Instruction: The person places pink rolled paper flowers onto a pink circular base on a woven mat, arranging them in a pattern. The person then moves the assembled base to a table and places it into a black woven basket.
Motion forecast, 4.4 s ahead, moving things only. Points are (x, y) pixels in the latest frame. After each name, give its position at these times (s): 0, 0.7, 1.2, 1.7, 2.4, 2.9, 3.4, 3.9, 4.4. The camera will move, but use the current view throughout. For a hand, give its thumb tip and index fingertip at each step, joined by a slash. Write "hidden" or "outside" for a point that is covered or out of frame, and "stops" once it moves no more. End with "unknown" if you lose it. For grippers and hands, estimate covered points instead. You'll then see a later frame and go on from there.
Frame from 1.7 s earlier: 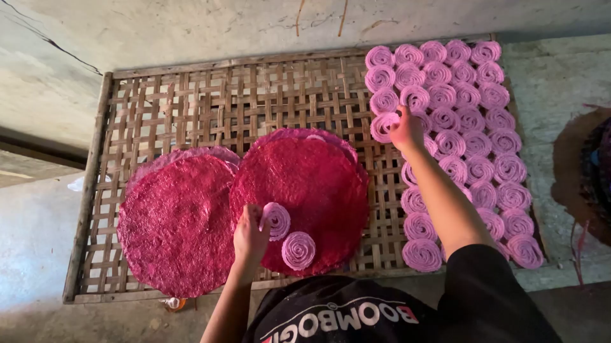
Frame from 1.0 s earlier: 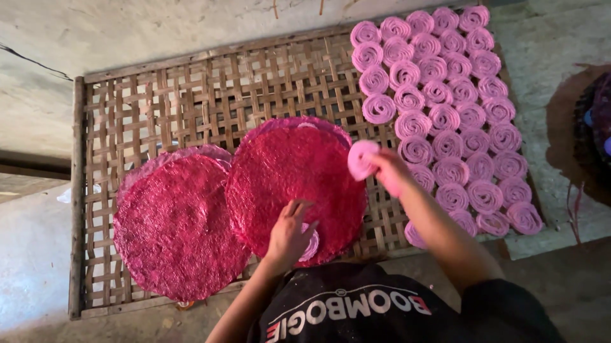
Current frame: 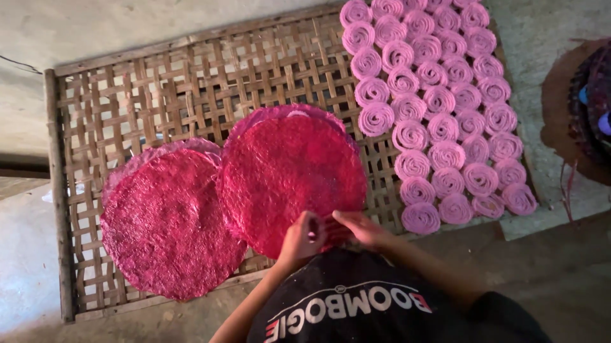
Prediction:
pink spiral roll: (314, 230) (381, 145) (394, 141) stops
pink spiral roll: hidden hidden (336, 148) (360, 122) (393, 172) (394, 168) stops
pink spiral roll: hidden hidden (312, 129) (312, 129) (319, 128) (319, 127) (385, 193) (397, 193) (397, 193)
pink spiral roll: hidden hidden (330, 188) (330, 188) (330, 188) (330, 188) (324, 185) (339, 211) (390, 218)
pink spiral roll: hidden hidden (313, 222) (313, 222) (313, 222) (313, 222) (313, 222) (305, 216) (299, 211)
round crimson mesh sheet: (292, 185) (295, 185) (164, 221) (174, 238) (161, 227) stops
left hand: (327, 228)/(319, 219) (233, 192)/(220, 181) (105, 261)/(93, 259) (134, 207)/(117, 204) (313, 132)/(306, 117) (324, 136)/(322, 119) (321, 184)/(326, 163) (342, 211)/(342, 194) (335, 219)/(337, 200)
right hand: (337, 211)/(324, 219) (383, 146)/(391, 132) (341, 165)/(344, 154) (377, 112)/(374, 112) (400, 166)/(404, 156) (395, 165)/(409, 150) (388, 196)/(393, 188) (368, 209)/(360, 206) (394, 221)/(406, 208)

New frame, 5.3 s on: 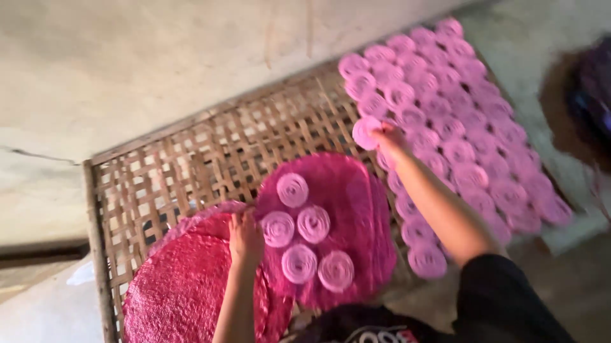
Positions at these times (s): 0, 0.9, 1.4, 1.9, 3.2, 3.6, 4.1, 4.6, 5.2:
pink spiral roll: (368, 132) (333, 79) stops
pink spiral roll: (292, 190) (292, 190) (270, 171) (330, 94) (335, 105) stops
pink spiral roll: (313, 224) (313, 224) (313, 224) (277, 206) (337, 124) (345, 129) stops
pink spiral roll: (277, 229) (277, 229) (277, 229) (277, 229) (239, 225) (295, 206) (348, 157) (355, 160) (355, 160)
pink spiral roll: (299, 263) (299, 263) (299, 263) (299, 263) (299, 263) (299, 263) (260, 270) (311, 263) (362, 183)
pink spiral roll: (335, 271) (335, 271) (335, 271) (335, 271) (335, 271) (335, 271) (335, 271) (318, 270) (301, 269)
left hand: (259, 220)/(250, 203) (246, 197)/(226, 189) (283, 175)/(270, 169) (275, 212)/(268, 198) (236, 226)/(225, 231) (306, 213)/(291, 202) (251, 270)/(241, 261) (323, 271)/(307, 254) (292, 273)/(283, 265)
right hand: (370, 132)/(369, 129) (298, 113)/(291, 97) (281, 163)/(278, 169) (338, 92)/(337, 84) (342, 118)/(341, 101) (307, 186)/(299, 194) (350, 150)/(350, 138) (318, 233)/(308, 246) (362, 170)/(361, 158)

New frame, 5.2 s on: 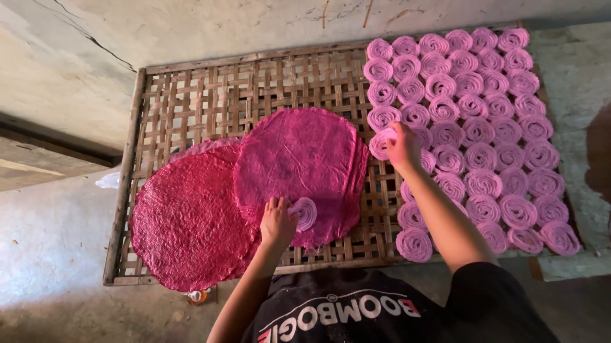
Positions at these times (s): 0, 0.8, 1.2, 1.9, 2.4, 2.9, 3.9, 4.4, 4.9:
pink spiral roll: (303, 213) (383, 164) (398, 162) stops
round magenta mesh sheet: (301, 176) (296, 172) (210, 193) (236, 203) (304, 203) (304, 203) (182, 230) (174, 193) (194, 168)
stack of red mesh sheets: hidden hidden hidden (294, 180) (294, 180) (282, 193) (263, 212) (261, 197) (252, 168)
round black lattice tray: hidden hidden hidden outside outside outside (385, 131) (418, 149) (510, 177)
left hand: (294, 214)/(287, 205) (246, 189)/(223, 172) (161, 219)/(159, 214) (178, 208)/(138, 208) unknown
right hand: (388, 137)/(391, 124) (388, 163)/(393, 150) (385, 170)/(392, 158) (391, 214)/(394, 205) outside outside (417, 195)/(424, 186) (436, 209)/(445, 204) (551, 263)/(562, 263)

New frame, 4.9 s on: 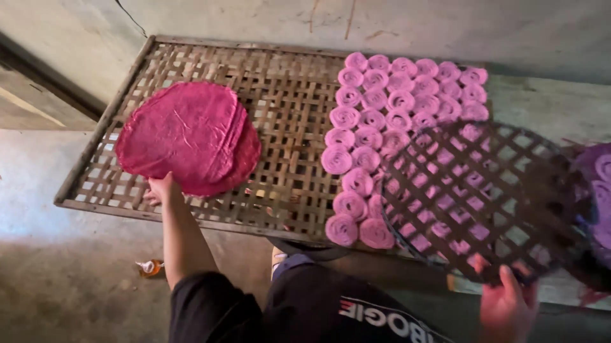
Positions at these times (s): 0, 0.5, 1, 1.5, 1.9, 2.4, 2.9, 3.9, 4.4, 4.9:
round magenta mesh sheet: (181, 135) (198, 147) (313, 143) outside outside outside outside outside outside outside
stack of red mesh sheets: (239, 157) (247, 164) (302, 147) outside outside outside outside outside outside outside
round black lattice tray: (482, 202) (562, 215) outside outside outside outside outside outside outside outside
left hand: (172, 170)/(147, 176) (171, 186)/(149, 187) (266, 112)/(249, 89) outside outside outside outside outside outside outside
right hand: (507, 272)/(517, 273) (592, 302)/(603, 291) outside outside outside outside outside outside outside outside

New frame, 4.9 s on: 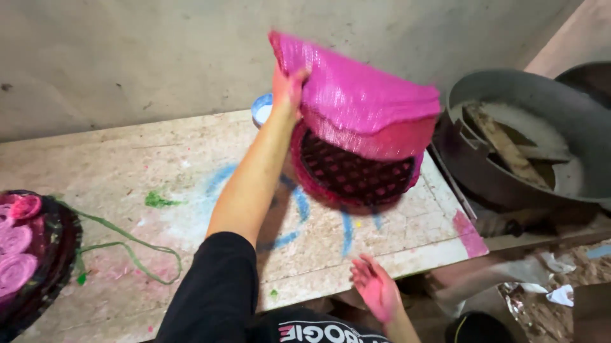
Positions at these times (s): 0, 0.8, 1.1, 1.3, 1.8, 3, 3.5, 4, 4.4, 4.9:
round magenta mesh sheet: (358, 91) (327, 170) stops
small red cup: (26, 207) (26, 207) (26, 207) outside hidden hidden (89, 299) stops
mesh sheet with nine pink rolls: (14, 248) (14, 248) (14, 248) (14, 248) (14, 248) (92, 251) (109, 256) outside outside outside
left hand: (306, 72)/(297, 54) (113, 265)/(119, 251) outside outside outside outside outside outside outside outside
right hand: (375, 264)/(363, 257) (226, 262)/(221, 260) (26, 249)/(28, 236) outside outside (54, 271)/(63, 259) (68, 265)/(74, 260) outside outside outside

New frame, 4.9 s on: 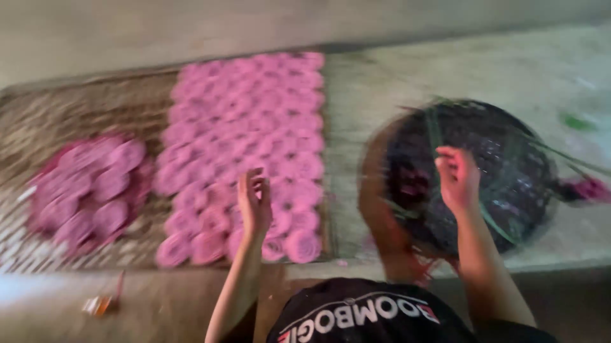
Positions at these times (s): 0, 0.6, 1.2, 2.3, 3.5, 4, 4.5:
black woven tray with green string: (470, 176) (496, 145) (569, 71) (569, 71) (569, 71) hidden hidden
mesh sheet with eight pink rolls: hidden hidden (478, 160) (478, 160) (512, 163) (200, 164) (84, 190)
small pale cup: hidden hidden (492, 116) outside hidden hidden hidden
left hand: (264, 181)/(260, 172) (410, 138)/(406, 122) (433, 146)/(420, 120) (470, 159)/(465, 144) (456, 144)/(448, 141) (70, 180)/(86, 171) (216, 225)/(220, 215)
right hand: (440, 161)/(442, 153) (589, 169)/(584, 163) (505, 107)/(520, 91) outside (568, 135)/(577, 138) (232, 107)/(234, 100) (386, 149)/(383, 141)

